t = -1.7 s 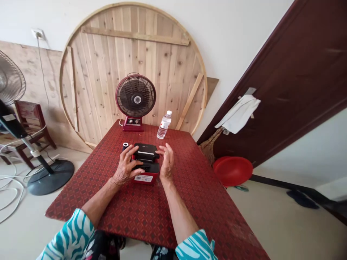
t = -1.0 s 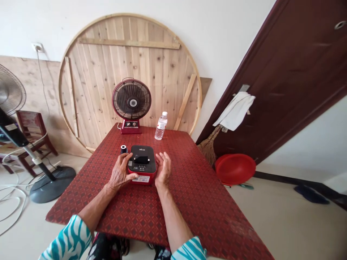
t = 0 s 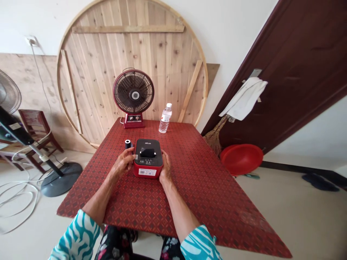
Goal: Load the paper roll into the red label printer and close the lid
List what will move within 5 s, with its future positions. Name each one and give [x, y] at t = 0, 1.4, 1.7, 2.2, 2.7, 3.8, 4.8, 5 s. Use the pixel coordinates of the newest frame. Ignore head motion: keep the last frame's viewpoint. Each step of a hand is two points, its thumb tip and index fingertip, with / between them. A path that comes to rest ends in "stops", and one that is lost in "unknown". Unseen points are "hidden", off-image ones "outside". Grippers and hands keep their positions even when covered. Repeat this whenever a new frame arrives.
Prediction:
black paper roll with white end: [128, 144] [128, 144] [128, 144] [128, 144] [128, 144] [151, 146] hidden hidden
black paper roll with white end: hidden [147, 148] [146, 148] [148, 140] [122, 156] stops
left hand: [137, 155]/[135, 149] [141, 150]/[148, 153] [142, 152]/[146, 155] [147, 143]/[150, 137] [126, 156]/[123, 152] [149, 151]/[149, 145] [147, 162]/[150, 160] [146, 162]/[149, 159]
right hand: [163, 154]/[160, 151] [162, 154]/[159, 150] [162, 153]/[159, 149] [162, 154]/[158, 149] [162, 154]/[158, 150] [161, 154]/[158, 150] [163, 154]/[160, 150] [167, 136]/[164, 133]

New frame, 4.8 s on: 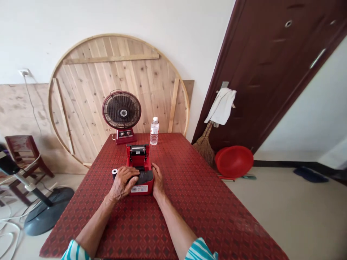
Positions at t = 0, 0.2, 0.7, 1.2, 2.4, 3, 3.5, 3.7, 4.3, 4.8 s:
black paper roll with white end: hidden hidden hidden hidden hidden [139, 169] [139, 169] [139, 168] [140, 165] [118, 153]
left hand: [138, 178]/[142, 176] [137, 178]/[140, 175] [136, 177]/[135, 169] [125, 173]/[130, 169] [127, 175]/[129, 168] [127, 176]/[128, 168] [129, 162]/[131, 161] [138, 165]/[142, 167] [140, 168]/[145, 167] [119, 154]/[116, 150]
right hand: [154, 168]/[152, 164] [155, 150]/[153, 147] [157, 162]/[153, 155] [156, 166]/[152, 159] [154, 166]/[151, 163] stops

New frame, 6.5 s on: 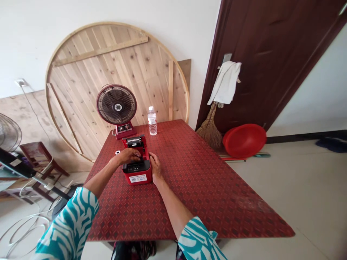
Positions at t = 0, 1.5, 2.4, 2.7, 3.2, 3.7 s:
left hand: [139, 161]/[142, 160] [118, 165]/[121, 158] [125, 166]/[128, 158] [125, 167]/[126, 157] [124, 161]/[127, 156] [137, 161]/[142, 160]

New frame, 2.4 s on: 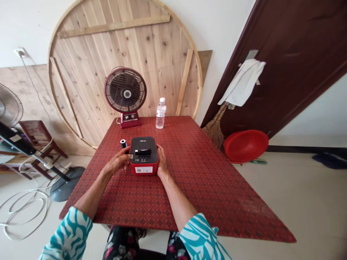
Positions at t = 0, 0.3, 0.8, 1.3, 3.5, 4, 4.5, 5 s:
black paper roll with white end: [124, 144] [124, 144] [124, 144] [124, 144] [139, 142] [142, 147] hidden hidden
black paper roll with white end: hidden [143, 149] [143, 149] [143, 150] [122, 151] stops
left hand: [131, 156]/[132, 147] [130, 156]/[130, 147] [131, 150]/[132, 146] [142, 151]/[147, 151] [137, 146]/[138, 139] [142, 152]/[146, 150] [144, 156]/[147, 156] [127, 152]/[134, 150]

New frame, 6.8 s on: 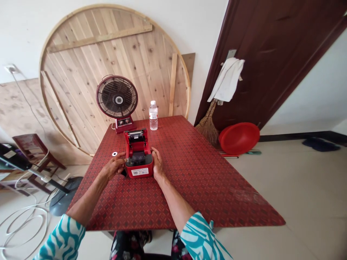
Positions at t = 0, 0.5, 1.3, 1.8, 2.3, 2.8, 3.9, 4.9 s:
black paper roll with white end: [139, 155] [139, 155] [139, 151] [115, 139] [118, 149] stops
black paper roll with white end: [114, 155] [114, 155] [114, 155] [114, 155] [114, 155] [113, 157] [139, 154] hidden
left hand: [127, 160]/[127, 153] [128, 154]/[128, 151] [137, 154]/[143, 150] [116, 140]/[116, 134] [120, 149]/[117, 144] [117, 158]/[115, 155] [140, 153]/[143, 154] [123, 158]/[129, 156]
right hand: [153, 152]/[151, 148] [153, 151]/[150, 148] [152, 151]/[149, 148] [153, 152]/[150, 149] [153, 152]/[150, 149] [152, 152]/[150, 149] [153, 136]/[151, 134] [152, 152]/[147, 145]

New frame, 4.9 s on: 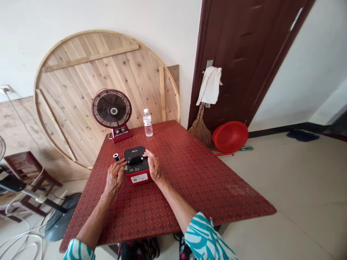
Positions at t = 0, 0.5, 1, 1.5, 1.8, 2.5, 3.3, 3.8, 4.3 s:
black paper roll with white end: hidden hidden hidden hidden [137, 161] [136, 157] [131, 148] [109, 167] [112, 168]

